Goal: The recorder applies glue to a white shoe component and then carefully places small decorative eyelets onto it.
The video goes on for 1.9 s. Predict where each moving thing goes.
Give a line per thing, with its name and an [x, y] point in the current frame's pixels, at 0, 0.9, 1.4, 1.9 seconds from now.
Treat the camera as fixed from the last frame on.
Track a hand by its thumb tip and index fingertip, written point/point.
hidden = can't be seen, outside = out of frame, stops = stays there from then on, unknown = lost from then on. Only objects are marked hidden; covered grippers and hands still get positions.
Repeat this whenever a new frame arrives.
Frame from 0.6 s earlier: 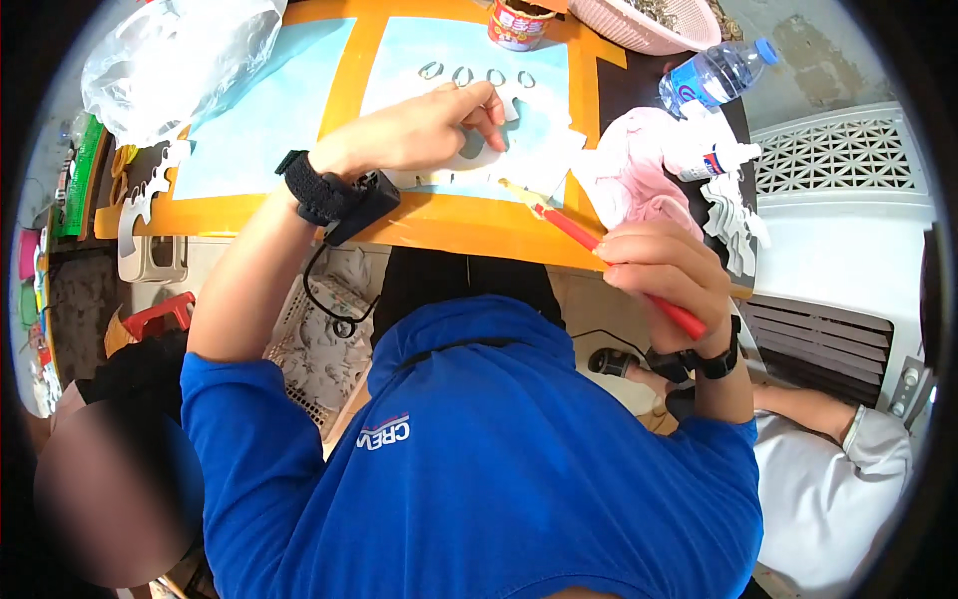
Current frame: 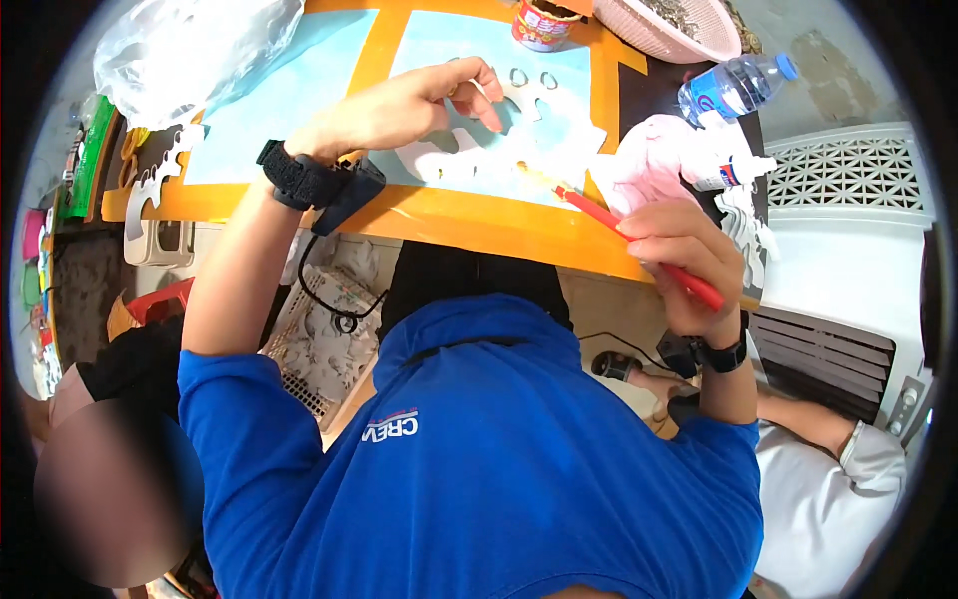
red-handled glue brush: [621, 228] [645, 198] [577, 194] [566, 188]
white shoe component: [521, 147] [504, 149] [490, 144] [488, 142]
left hand: [435, 127]/[499, 103] [418, 134]/[477, 114] [426, 147]/[471, 109] [430, 147]/[472, 110]
right hand: [648, 256]/[641, 249] [667, 223]/[666, 208] [602, 214]/[598, 199] [594, 205]/[586, 190]

